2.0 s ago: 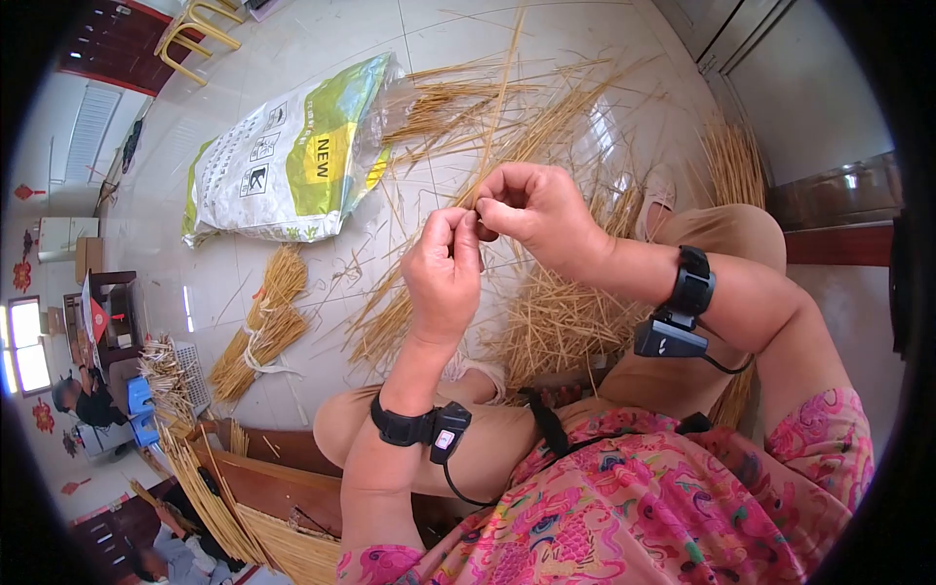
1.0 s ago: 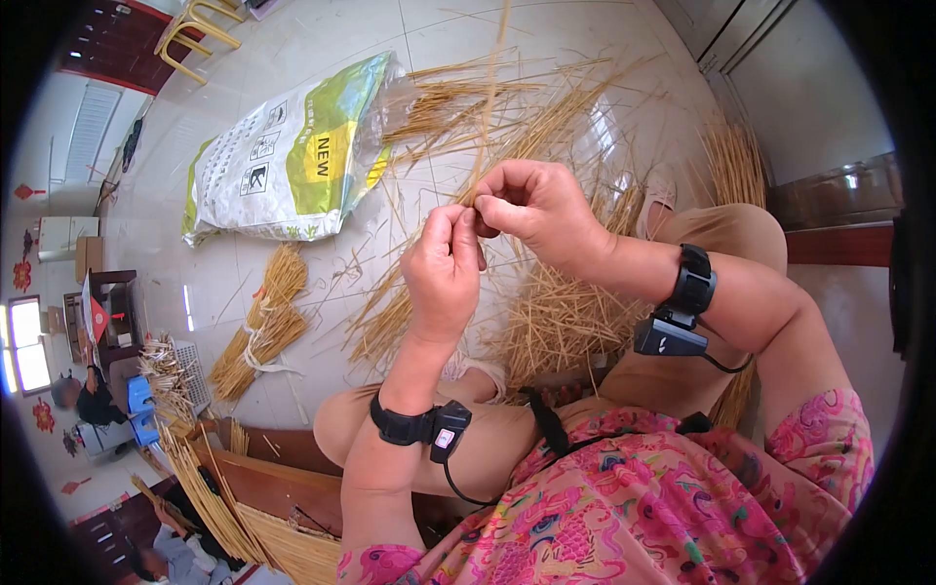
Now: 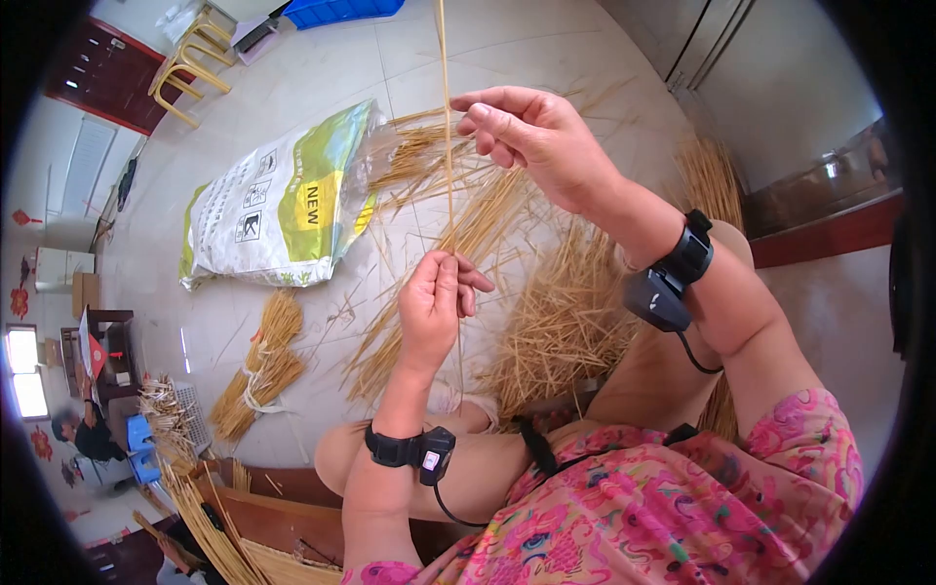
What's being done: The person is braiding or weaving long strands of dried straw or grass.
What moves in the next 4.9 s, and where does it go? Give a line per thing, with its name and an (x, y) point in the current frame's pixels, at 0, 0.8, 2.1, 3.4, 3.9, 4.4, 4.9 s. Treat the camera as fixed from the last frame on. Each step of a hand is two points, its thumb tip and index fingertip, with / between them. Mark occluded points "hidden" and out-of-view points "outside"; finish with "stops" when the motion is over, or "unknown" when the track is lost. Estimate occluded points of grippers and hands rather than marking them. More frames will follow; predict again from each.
long dried straw stalk: (449, 154) (469, 138) (454, 158) (455, 167) (458, 165) (449, 168) (404, 171)
left hand: (451, 258)/(468, 271) (461, 254)/(480, 265) (457, 253)/(477, 264) (463, 259)/(480, 271) (462, 259)/(477, 268) (455, 253)/(473, 261) (429, 246)/(449, 255)
right hand: (475, 111)/(462, 116) (494, 107)/(484, 116) (454, 165)/(456, 169) (459, 182)/(458, 184) (463, 182)/(460, 185) (465, 186)/(461, 194) (470, 239)/(486, 229)

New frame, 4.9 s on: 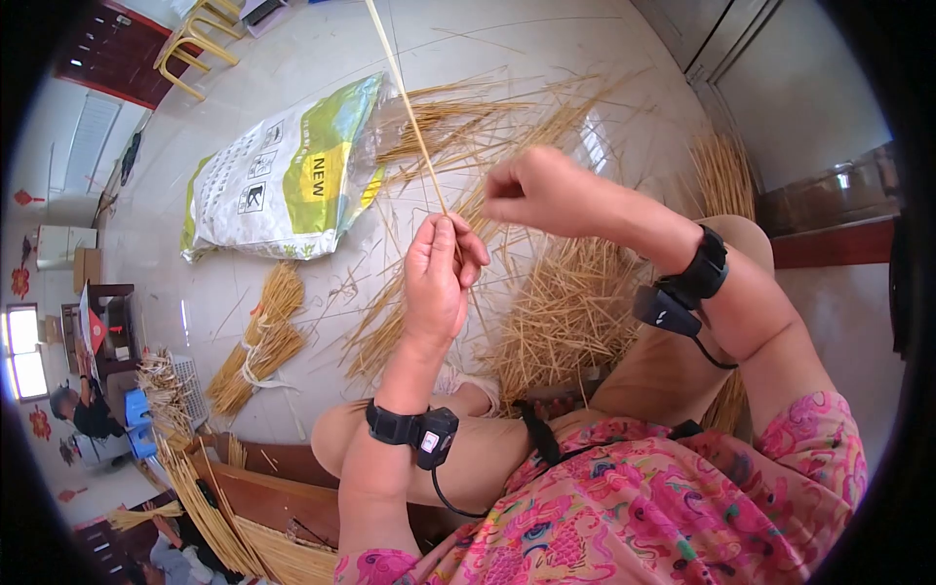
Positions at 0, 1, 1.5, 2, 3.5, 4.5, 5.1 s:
long dried straw stalk: (420, 139) (463, 141) (474, 142) (495, 141) (450, 146) (405, 148) (451, 146)
left hand: (442, 219)/(464, 229) (467, 228)/(491, 246) (472, 230)/(492, 249) (467, 222)/(472, 213) (453, 221)/(478, 234) (430, 212)/(449, 211) (456, 217)/(472, 221)
right hand: (487, 213)/(504, 205) (474, 172)/(473, 174) (479, 166)/(478, 176) (481, 161)/(478, 178) (465, 201)/(467, 207) (489, 227)/(497, 209) (473, 212)/(474, 198)

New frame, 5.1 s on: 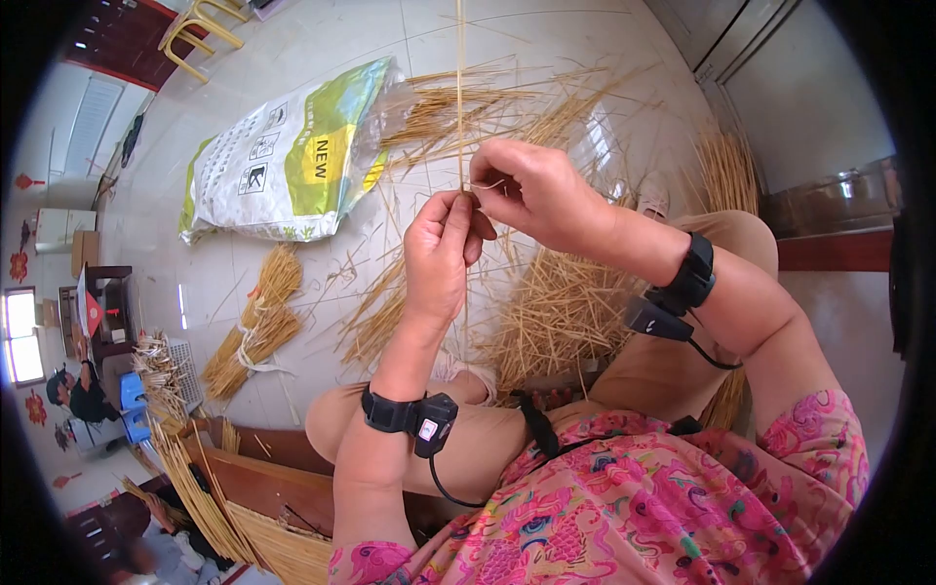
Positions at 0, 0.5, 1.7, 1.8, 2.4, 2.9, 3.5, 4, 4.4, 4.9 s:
long dried straw stalk: (461, 124) (464, 125) (521, 92) hidden hidden hidden hidden hidden hidden hidden
left hand: (463, 197)/(479, 201) (467, 199)/(484, 200) (419, 186)/(421, 171) (427, 189)/(423, 177) (422, 222)/(411, 214) (422, 264)/(419, 261) (419, 284)/(417, 283) (403, 262)/(397, 257) (409, 262)/(406, 258) (388, 253)/(388, 245)
right hand: (481, 192)/(483, 176) (481, 188)/(482, 179) (520, 127)/(522, 139) (608, 58)/(597, 64) (758, 369)/(759, 369) (802, 236)/(796, 224) (542, 191)/(544, 182) (538, 207)/(540, 190) (546, 224)/(538, 201) (548, 212)/(555, 194)

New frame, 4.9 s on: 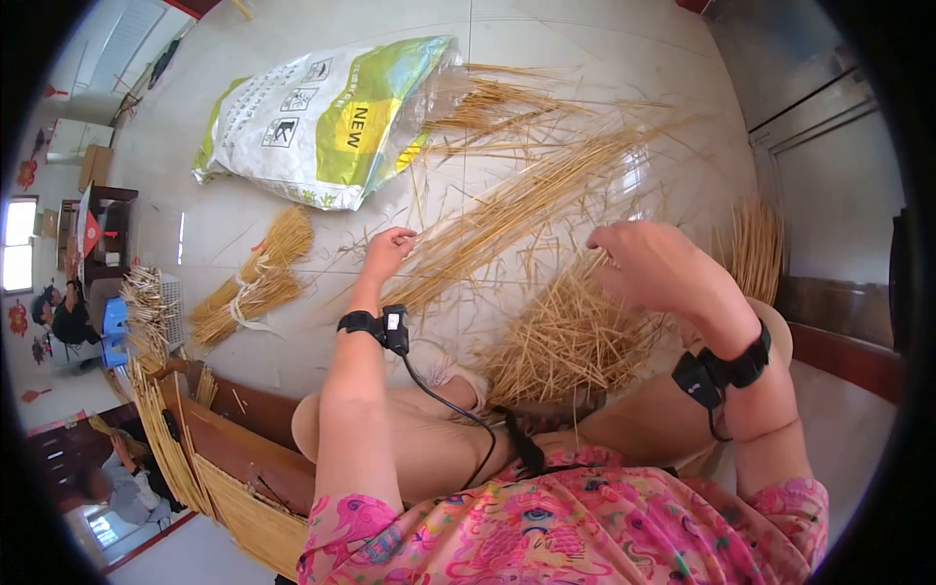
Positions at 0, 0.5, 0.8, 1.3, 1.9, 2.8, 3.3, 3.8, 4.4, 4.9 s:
long dried straw stalk: (490, 190) (524, 118) (611, 140) (592, 129) (604, 149) (535, 141) (571, 156) (581, 159) (579, 157) (587, 160)
left hand: (412, 245)/(413, 237) (465, 242)/(468, 231) (522, 233)/(531, 211) (533, 274)/(539, 276) (550, 309)/(558, 307) (525, 252)/(532, 257) (530, 255)/(540, 261) (534, 259)/(541, 267) (533, 256)/(537, 270) (538, 263)/(538, 267)
right hand: (602, 269)/(612, 251) (534, 262)/(532, 255) (612, 131)/(601, 150) (589, 198)/(578, 203) (593, 189)/(593, 199) (550, 240)/(547, 237) (544, 244)/(537, 246) (546, 249)/(548, 255) (542, 251)/(541, 255) (552, 254)/(548, 260)

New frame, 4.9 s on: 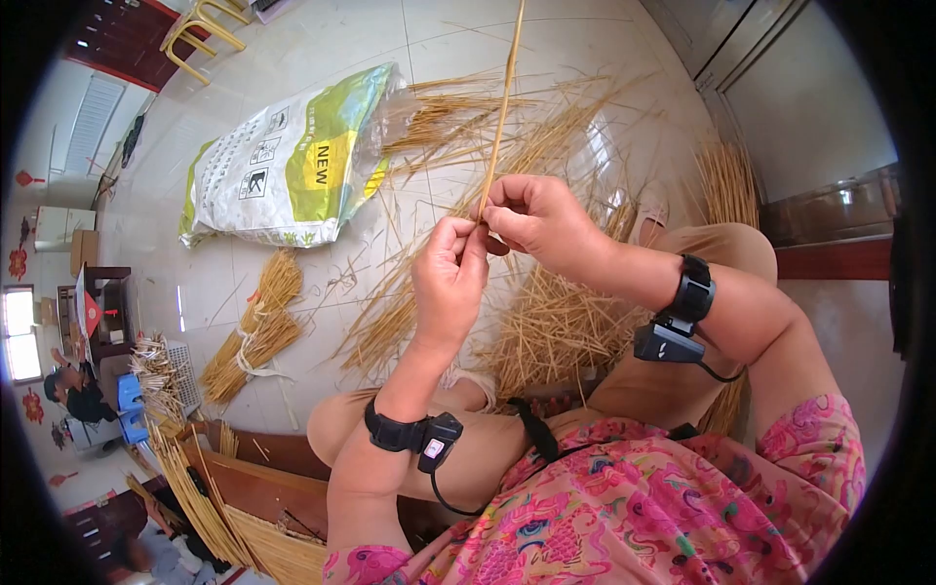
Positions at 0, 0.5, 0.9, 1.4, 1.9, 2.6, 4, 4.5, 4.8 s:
long dried straw stalk: (500, 126) (494, 127) (495, 126) (493, 127) (487, 128) (494, 129) (495, 126) (467, 132) (439, 130)
right hand: (489, 217)/(489, 223) (488, 215)/(486, 224) (484, 218)/(487, 227) (487, 218)/(487, 228) (489, 220)/(488, 226) (484, 218)/(486, 225) (493, 193)/(492, 192) stops

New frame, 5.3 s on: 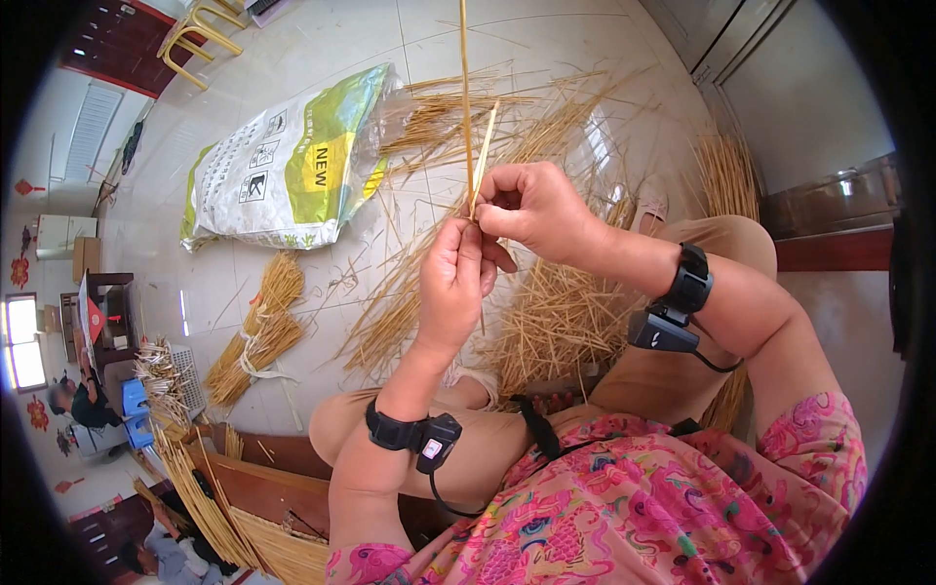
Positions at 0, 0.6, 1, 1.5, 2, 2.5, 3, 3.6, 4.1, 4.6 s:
left hand: (473, 224)/(493, 236) (472, 225)/(491, 239) (474, 229)/(498, 230) (467, 228)/(490, 244) (473, 236)/(492, 258) (476, 226)/(487, 235) (479, 231)/(492, 241) (474, 231)/(493, 240) (473, 231)/(499, 249) (464, 226)/(486, 241)

